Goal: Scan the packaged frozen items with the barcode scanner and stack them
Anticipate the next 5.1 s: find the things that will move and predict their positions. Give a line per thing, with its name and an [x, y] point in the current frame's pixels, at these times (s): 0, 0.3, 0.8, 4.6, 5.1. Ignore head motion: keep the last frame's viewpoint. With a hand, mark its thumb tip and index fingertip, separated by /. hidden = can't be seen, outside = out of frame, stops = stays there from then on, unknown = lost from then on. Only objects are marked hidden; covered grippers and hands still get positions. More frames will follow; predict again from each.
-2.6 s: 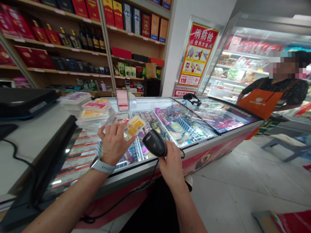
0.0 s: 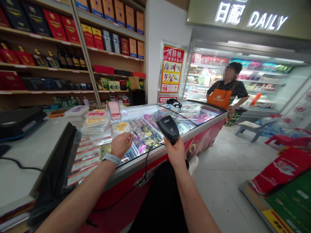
black barcode scanner: [169, 129] [170, 124] [155, 109] [105, 55] [101, 80]
left hand: [133, 135]/[131, 140] [135, 139]/[132, 145] [134, 141]/[132, 146] [120, 62]/[114, 69] unknown
right hand: [165, 136]/[167, 132] [164, 129]/[165, 127] [157, 109]/[154, 112] unknown

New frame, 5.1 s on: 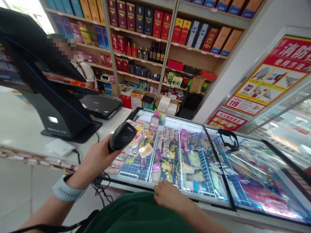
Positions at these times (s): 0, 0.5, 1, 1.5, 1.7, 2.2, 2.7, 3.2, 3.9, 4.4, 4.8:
black barcode scanner: [129, 144] [124, 151] [129, 150] [147, 154] [146, 142] [155, 157] [158, 160] [160, 160] [144, 152] [142, 155] [134, 149]
clear box with yellow label: [145, 150] [145, 150] [147, 150] [164, 145] [167, 143] [170, 144] [167, 145] [168, 145] [179, 144] stops
right hand: [156, 193]/[157, 196] [155, 153]/[150, 143] [152, 155]/[150, 145] [166, 153]/[171, 144] [169, 151]/[175, 144] [171, 151]/[178, 144] [168, 152]/[175, 145] [168, 151]/[175, 145] [177, 149]/[184, 148] [174, 149]/[182, 150] [161, 151]/[161, 141]

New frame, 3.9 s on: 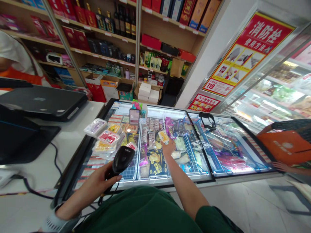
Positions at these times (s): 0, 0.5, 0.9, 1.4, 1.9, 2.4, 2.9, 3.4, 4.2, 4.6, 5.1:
black barcode scanner: [122, 160] [120, 165] [107, 161] [102, 165] [113, 161] [129, 162] [134, 163] [136, 163] [96, 169] [84, 171] [85, 171]
clear box with red label: [132, 147] [132, 147] [132, 147] [128, 151] [135, 149] [146, 144] [145, 144] [145, 144] [162, 138] [156, 135] [149, 135]
left hand: [123, 175]/[124, 167] [120, 180]/[121, 170] [110, 176]/[109, 169] [106, 181]/[105, 176] [116, 176]/[115, 170] [128, 177]/[128, 173] [133, 179]/[136, 174] [135, 178]/[136, 173] [98, 183]/[98, 176] [88, 184]/[88, 180] [89, 183]/[90, 176]
right hand: [162, 141]/[169, 139] [160, 142]/[168, 141] [146, 147]/[145, 136] [135, 150]/[129, 142] [139, 154]/[141, 145] [147, 151]/[153, 142] [146, 150]/[153, 142] [146, 151]/[153, 143] [161, 142]/[168, 141] [158, 142]/[163, 136] [150, 141]/[155, 136]

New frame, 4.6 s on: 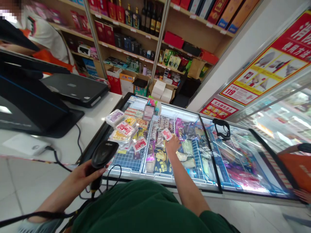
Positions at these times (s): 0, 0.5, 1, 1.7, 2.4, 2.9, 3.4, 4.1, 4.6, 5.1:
black barcode scanner: [104, 155] [104, 156] [107, 155] [108, 155] [125, 153] [152, 160] [153, 160] hidden hidden [84, 128]
clear box with red label: [167, 134] [160, 133] [174, 137] [173, 138] [173, 138] [173, 138] [173, 138] hidden hidden hidden
clear box with red label: [140, 144] [140, 144] [140, 144] [140, 144] [154, 146] [163, 143] [163, 143] [174, 137] stops
left hand: [107, 167]/[105, 164] [108, 167]/[107, 161] [110, 167]/[109, 161] [112, 168]/[111, 162] [128, 168]/[127, 161] [151, 176]/[153, 168] [150, 176]/[153, 168] unknown
right hand: [167, 141]/[174, 136] [160, 138]/[165, 134] [173, 142]/[177, 141] [144, 143]/[145, 137] [154, 151]/[160, 143] [161, 148]/[170, 143] [160, 148]/[170, 143] [172, 141]/[181, 141] [168, 141]/[172, 135] [143, 144]/[142, 138]

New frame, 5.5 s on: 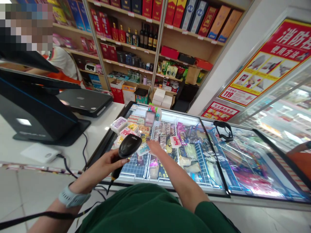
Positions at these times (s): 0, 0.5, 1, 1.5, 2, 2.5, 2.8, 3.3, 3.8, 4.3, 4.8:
black barcode scanner: [129, 147] [131, 152] [146, 155] [158, 160] [158, 160] [155, 159] [145, 156] [128, 156] [123, 158] [132, 161] [137, 155]
clear box with blue label: [143, 150] [145, 150] [163, 149] [168, 146] [168, 147] [173, 146] [177, 142] stops
clear box with blue label: hidden hidden hidden [143, 149] [143, 149] [143, 149] [143, 149] [143, 149] [143, 149] [145, 152] [151, 158]
left hand: [131, 160]/[133, 154] [134, 162]/[135, 158] [148, 168]/[148, 163] [158, 171]/[158, 167] [157, 172]/[158, 166] [155, 170]/[156, 166] [145, 165]/[146, 161] [128, 166]/[130, 163] [123, 171]/[126, 163] [129, 173]/[132, 165] [139, 167]/[139, 163]
right hand: [147, 149]/[147, 144] [150, 156]/[149, 146] [163, 155]/[169, 148] [167, 153]/[175, 148] [167, 153]/[175, 148] [172, 152]/[179, 148] [177, 146]/[184, 144] [176, 144]/[183, 141] [150, 149]/[145, 141] [149, 157]/[148, 148] [153, 165]/[156, 155]

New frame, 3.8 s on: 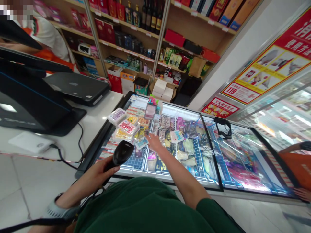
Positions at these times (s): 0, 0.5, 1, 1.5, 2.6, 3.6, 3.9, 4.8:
black barcode scanner: [122, 153] [131, 157] [137, 151] [153, 154] [160, 156] [149, 151] [145, 148] [124, 152]
clear box with blue label: [141, 143] [144, 146] [150, 152] [168, 142] [171, 141] [179, 136] stops
left hand: [122, 168]/[125, 159] [129, 170]/[131, 161] [139, 165]/[139, 159] [152, 167]/[152, 161] [160, 170]/[160, 163] [150, 165]/[151, 157] [145, 160]/[146, 155] [122, 165]/[127, 159]
right hand: [150, 143]/[145, 134] [148, 150]/[148, 142] [152, 159]/[155, 149] [166, 148]/[174, 142] [168, 149]/[177, 142] [177, 139]/[184, 138] [176, 140]/[185, 138] [135, 129]/[137, 133]

